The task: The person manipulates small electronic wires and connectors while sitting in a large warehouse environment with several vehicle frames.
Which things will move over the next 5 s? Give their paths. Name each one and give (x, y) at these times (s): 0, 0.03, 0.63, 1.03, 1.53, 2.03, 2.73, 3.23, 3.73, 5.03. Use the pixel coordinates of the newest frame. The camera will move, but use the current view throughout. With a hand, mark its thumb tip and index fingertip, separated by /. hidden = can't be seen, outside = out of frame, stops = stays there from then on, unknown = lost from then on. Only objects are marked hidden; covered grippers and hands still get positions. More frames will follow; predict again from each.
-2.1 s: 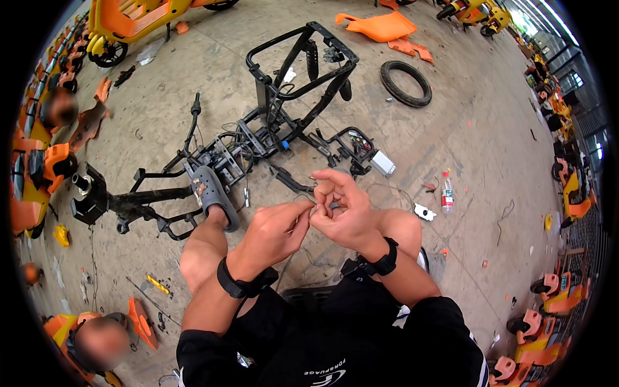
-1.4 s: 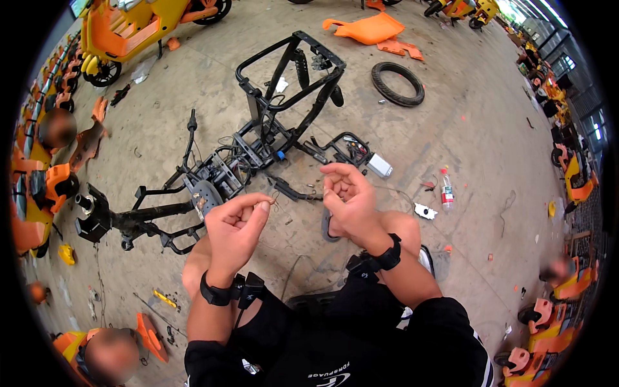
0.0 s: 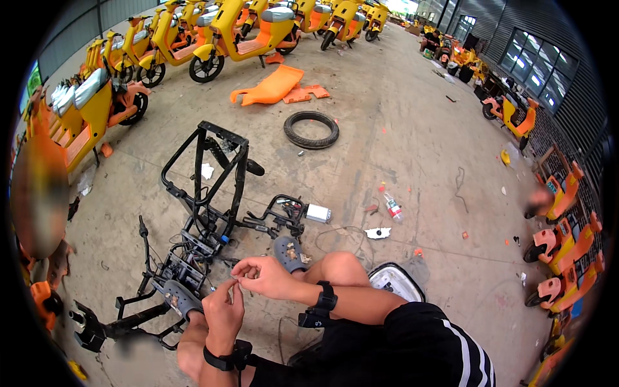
thin wire: (237, 280) (238, 279) (236, 278) (234, 277) (232, 275) (222, 279) (230, 280) stops
left hand: (237, 285)/(235, 281) (238, 284)/(235, 280) (232, 284)/(231, 282) (229, 282)/(228, 281) (225, 281)/(225, 280) (218, 282)/(217, 279) (230, 285)/(224, 279) (227, 283)/(227, 285) (228, 283)/(229, 284) (227, 287)/(224, 283)
right hand: (240, 281)/(235, 274) (240, 280)/(235, 273) (241, 278)/(235, 269) (241, 274)/(236, 266) (248, 263)/(243, 254) (238, 279)/(230, 267) (238, 283)/(238, 279) (239, 284)/(237, 279) (241, 278)/(237, 277) (233, 285)/(229, 278)

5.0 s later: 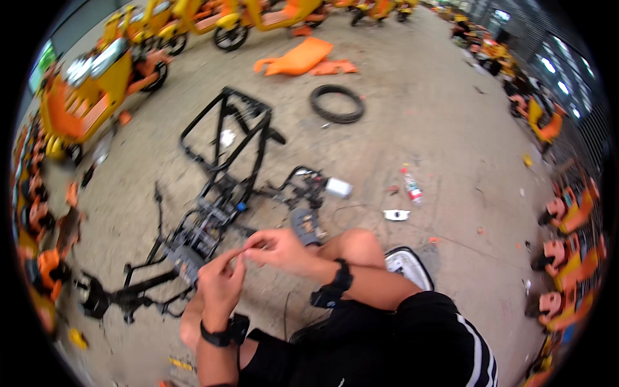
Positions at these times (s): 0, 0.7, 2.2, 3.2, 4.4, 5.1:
right hand: (246, 255)/(242, 248) (251, 259)/(244, 245) (247, 257)/(242, 255) (250, 264)/(253, 260) (254, 258)/(258, 256) (254, 242)/(255, 237)

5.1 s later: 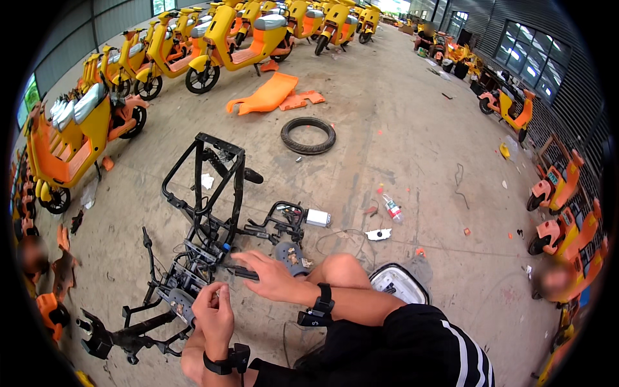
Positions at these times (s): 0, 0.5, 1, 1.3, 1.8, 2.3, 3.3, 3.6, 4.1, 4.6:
thin wire: (227, 283) (230, 286) (238, 282) (240, 284) (245, 284) (244, 283) (249, 290) (244, 292) (226, 284) (239, 284)
left hand: (222, 287)/(222, 287) (223, 287)/(223, 286) (234, 286)/(236, 283) (236, 290)/(235, 284) (242, 290)/(244, 287) (245, 289)/(243, 285) (247, 294)/(245, 291) (244, 294)/(242, 292) (219, 290)/(221, 287) (233, 289)/(236, 287)
right hand: (241, 276)/(242, 272) (239, 285)/(236, 284) (245, 283)/(240, 276) (247, 284)/(245, 280) (248, 282)/(246, 275) (251, 284)/(245, 267) (252, 294)/(254, 289) (250, 293)/(252, 288) (272, 254)/(271, 252) (249, 286)/(243, 281)

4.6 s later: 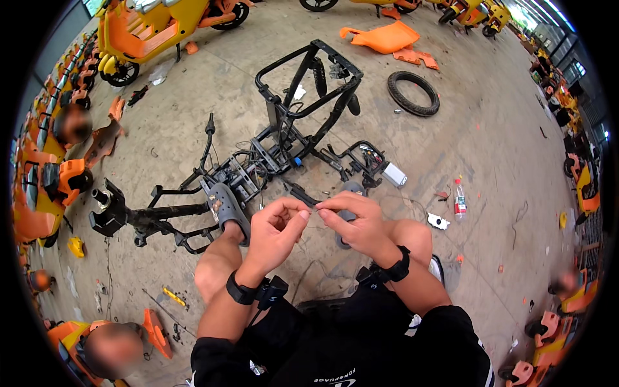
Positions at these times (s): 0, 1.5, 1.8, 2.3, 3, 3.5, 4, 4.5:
thin wire: (313, 209) (320, 213) (323, 214) (325, 214) (317, 215) (314, 215) (318, 222) (319, 223)
left hand: (305, 212)/(308, 211) (317, 218)/(318, 213) (318, 220)/(321, 213) (318, 221)/(322, 216) (311, 220)/(313, 217) (309, 219)/(310, 215) (314, 227)/(318, 224) (315, 229)/(320, 224)
right hand: (322, 215)/(319, 207) (328, 214)/(328, 190) (329, 214)/(333, 183) (331, 214)/(331, 187) (323, 215)/(321, 193) (320, 218)/(324, 214) (320, 227)/(324, 220) (324, 227)/(331, 221)

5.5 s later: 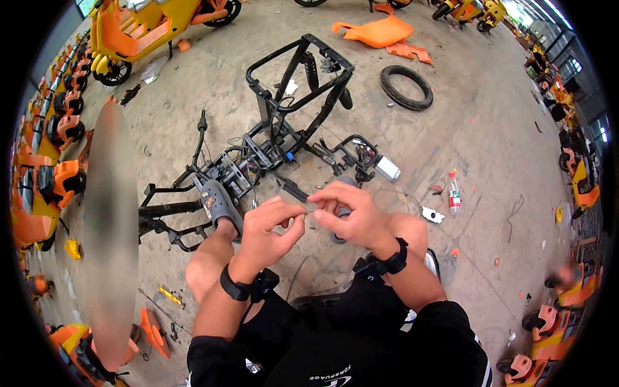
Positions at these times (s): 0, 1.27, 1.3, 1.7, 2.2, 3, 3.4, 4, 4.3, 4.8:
thin wire: (309, 213) (316, 206) (316, 206) (314, 203) (294, 199) (302, 206) (300, 210) (302, 204) stops
left hand: (299, 218)/(304, 212) (310, 210)/(314, 208) (310, 210)/(314, 207) (303, 206)/(307, 204) (290, 202)/(289, 199) (297, 212)/(298, 206) (295, 216)/(293, 214) (298, 209)/(299, 208) (296, 203)/(300, 202) (300, 207)/(302, 206)
right hand: (316, 212)/(317, 203) (319, 208)/(320, 204) (319, 208)/(320, 203) (325, 199)/(325, 196) (307, 213)/(303, 188) (307, 211)/(305, 206) (310, 211)/(307, 204) (311, 207)/(309, 199) (308, 206)/(309, 196) (311, 205)/(310, 192)

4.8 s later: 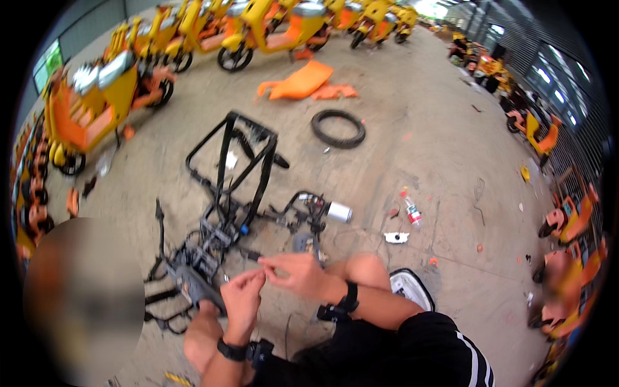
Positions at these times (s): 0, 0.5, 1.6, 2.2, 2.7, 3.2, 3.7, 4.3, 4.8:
left hand: (261, 273)/(263, 272) (268, 269)/(272, 267) (271, 271)/(273, 266) (269, 273)/(269, 269) (268, 274)/(268, 268) (270, 276)/(268, 270) (273, 277)/(272, 270) (264, 276)/(265, 272) (265, 274)/(267, 272)
right hand: (269, 270)/(264, 259) (282, 263)/(277, 253) (277, 264)/(272, 251) (273, 269)/(268, 256) (277, 269)/(273, 260) (275, 273)/(275, 266) (277, 271)/(281, 267) (276, 270)/(273, 265) (277, 270)/(272, 265)

